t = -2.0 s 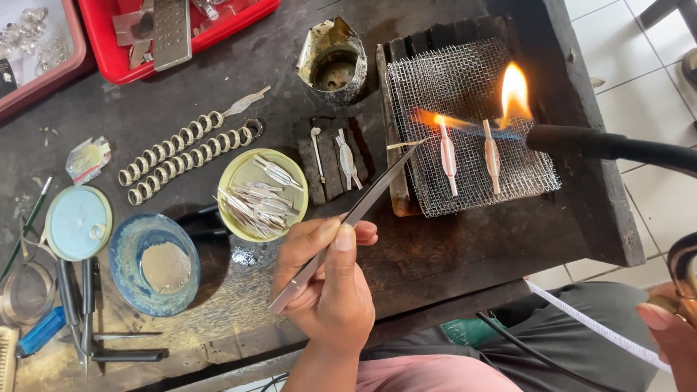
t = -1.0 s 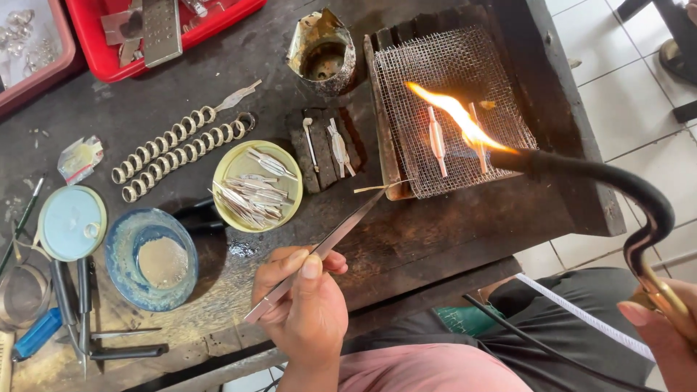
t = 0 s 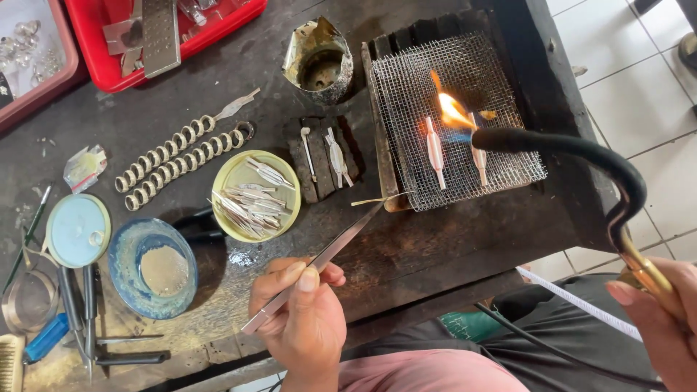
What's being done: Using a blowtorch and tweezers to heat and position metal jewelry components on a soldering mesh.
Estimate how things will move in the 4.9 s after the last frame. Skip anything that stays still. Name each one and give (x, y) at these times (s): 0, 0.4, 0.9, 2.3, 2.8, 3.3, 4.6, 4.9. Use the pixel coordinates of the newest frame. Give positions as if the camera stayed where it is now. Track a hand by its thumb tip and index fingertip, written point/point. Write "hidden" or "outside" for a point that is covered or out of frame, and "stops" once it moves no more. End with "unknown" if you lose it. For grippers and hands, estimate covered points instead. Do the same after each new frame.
long metal tweezers: (315, 267) (314, 270) (314, 266) (212, 104) (275, 86) (318, 236) (378, 243) (380, 242)
blowtorch with curved black neck and brass handle: (615, 167) (675, 101) (665, 123) hidden hidden (680, 186) outside outside
thin solder strip: (379, 199) (381, 201) (379, 200) (290, 48) (315, 37) (416, 138) (456, 175) (457, 174)
left hand: (310, 277)/(302, 275) (312, 278)/(303, 277) (309, 276)/(300, 274) (221, 90)/(223, 86) (287, 80)/(291, 74) (319, 251)/(300, 248) (376, 254)/(366, 251) (377, 256)/(367, 251)
right hand: (616, 296)/(626, 278) (657, 287)/(655, 287) (643, 295)/(647, 281) unknown

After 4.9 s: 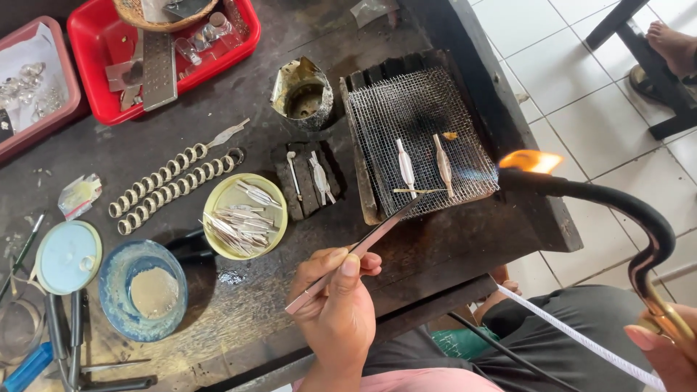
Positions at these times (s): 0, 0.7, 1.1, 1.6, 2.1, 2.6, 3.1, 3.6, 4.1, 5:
long metal tweezers: (354, 254) (351, 252) (353, 255) (353, 252) (353, 251) (351, 252) (351, 253) (351, 252) (351, 252) (239, 163)
blowtorch with curved black neck and brass handle: (643, 211) (600, 200) (577, 221) (615, 219) (615, 177) (637, 221) (620, 182) (643, 223) (635, 217) (602, 149)
thin solder strip: (418, 191) (416, 186) (416, 189) (417, 186) (417, 186) (414, 187) (415, 188) (414, 186) (414, 187) (288, 103)
left hand: (352, 267)/(343, 262) (351, 263)/(341, 258) (349, 263)/(343, 257) (353, 263)/(343, 258) (353, 263)/(343, 258) (351, 264)/(341, 259) (350, 264)/(340, 259) (350, 263)/(343, 257) (350, 264)/(341, 261) (247, 160)/(249, 156)
right hand: (633, 331)/(648, 315) (604, 319)/(611, 312) (610, 333)/(615, 317) (617, 337)/(625, 326) (605, 301)/(617, 292) (625, 341)/(634, 332) (604, 307)/(618, 302) (627, 339)/(637, 328) (622, 339)/(635, 327) (611, 296)/(623, 306)

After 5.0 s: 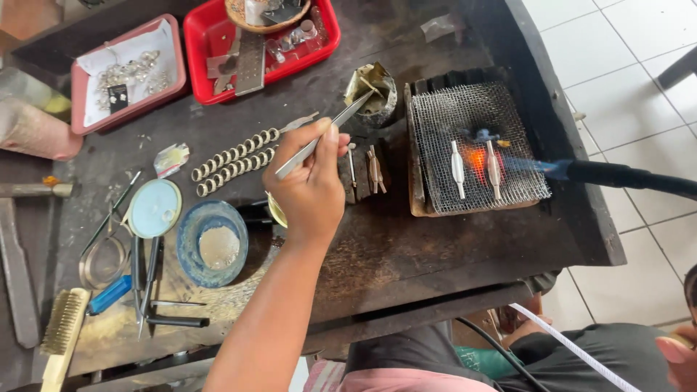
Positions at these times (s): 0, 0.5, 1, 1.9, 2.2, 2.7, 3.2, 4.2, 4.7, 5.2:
long metal tweezers: (323, 134) (344, 114) (325, 148) (400, 229) (400, 231) (405, 229) stops
blowtorch with curved black neck and brass handle: (662, 183) (671, 183) (676, 199) (689, 238) outside (693, 215) (685, 222) (683, 241) (686, 216) (686, 231)
thin solder strip: (372, 88) (376, 78) (394, 77) (464, 177) (463, 179) (468, 179) stops
left hand: (331, 132)/(332, 129) (355, 111)/(357, 106) (339, 147)/(341, 142) (398, 240)/(392, 234) (399, 241)/(393, 235) (403, 239)/(398, 235) (405, 239)/(400, 234) stops
right hand: (657, 338)/(669, 352) (686, 344)/(682, 342) unknown

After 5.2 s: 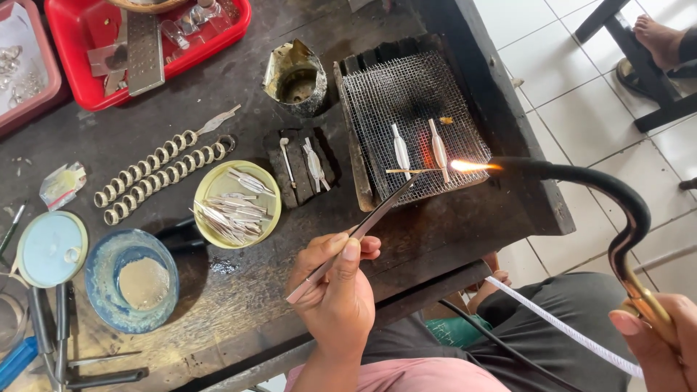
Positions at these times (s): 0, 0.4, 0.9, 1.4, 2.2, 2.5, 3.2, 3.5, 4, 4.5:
blowtorch with curved black neck and brass handle: (621, 194) (604, 180) (608, 193) (605, 162) (612, 167) (608, 192) (639, 200) (656, 185) (648, 203) (649, 186)
left hand: (353, 251)/(344, 247) (353, 253)/(345, 247) (353, 252)/(346, 248) (354, 251)/(347, 250) (355, 252)/(351, 251) (358, 253)/(354, 250) (363, 253)/(358, 249) stops
right hand: (613, 313)/(623, 314) (601, 306)/(614, 303) (605, 317)/(617, 313) (601, 296)/(610, 294) (601, 296)/(612, 297) (603, 315)/(617, 309) (614, 324)/(626, 311) (617, 313)/(632, 302) (623, 326)/(633, 314) (614, 312)/(627, 307)

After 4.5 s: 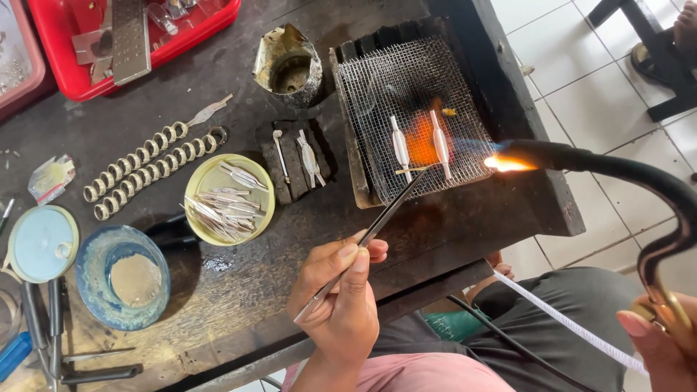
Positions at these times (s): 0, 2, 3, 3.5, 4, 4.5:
long metal tweezers: (360, 244) (359, 248) (365, 246) (354, 241) (356, 206) (355, 201)
blowtorch with curved black neck and brass handle: (667, 184) (666, 139) (644, 206) (659, 209) (672, 138) (639, 149)
thin solder strip: (417, 169) (416, 171) (423, 170) (411, 166) (412, 128) (411, 126)
left hand: (361, 261)/(356, 258) (359, 263)/(354, 260) (366, 261)/(362, 260) (353, 258)/(348, 255) (355, 220)/(352, 211) (355, 214)/(353, 206)
right hand: (623, 316)/(636, 311) (666, 332)/(666, 309) (616, 326)/(627, 323) (628, 326)/(640, 323) (628, 290)/(633, 279) (609, 286)/(614, 278)

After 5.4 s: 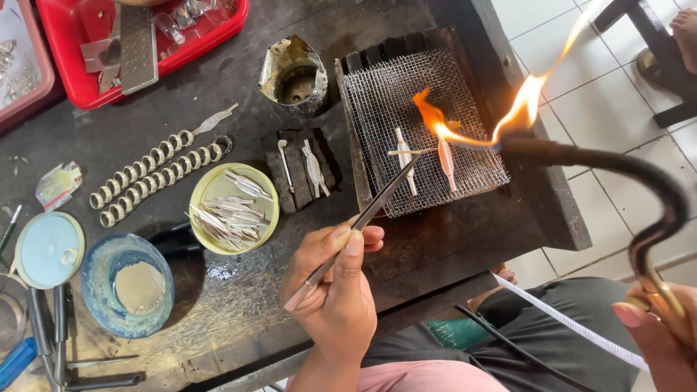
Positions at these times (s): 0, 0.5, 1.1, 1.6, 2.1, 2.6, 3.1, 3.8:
long metal tweezers: (353, 231) (372, 262) (374, 261) (348, 260) stops
blowtorch with curved black neck and brass handle: (653, 179) (659, 213) (651, 215) (639, 216) (636, 204) (640, 166) (642, 202) (639, 221)
thin solder strip: (412, 151) (431, 185) (432, 185) (405, 187) stops
left hand: (354, 244)/(348, 237) (375, 274)/(374, 273) (377, 268)/(374, 270) (349, 274)/(343, 270) stops
right hand: (619, 310)/(634, 299) (628, 335)/(642, 326) (621, 338)/(637, 329) (634, 336)/(647, 320) (628, 325)/(647, 311) (626, 301)/(637, 291) (628, 325)/(646, 313) (627, 340)/(640, 331)

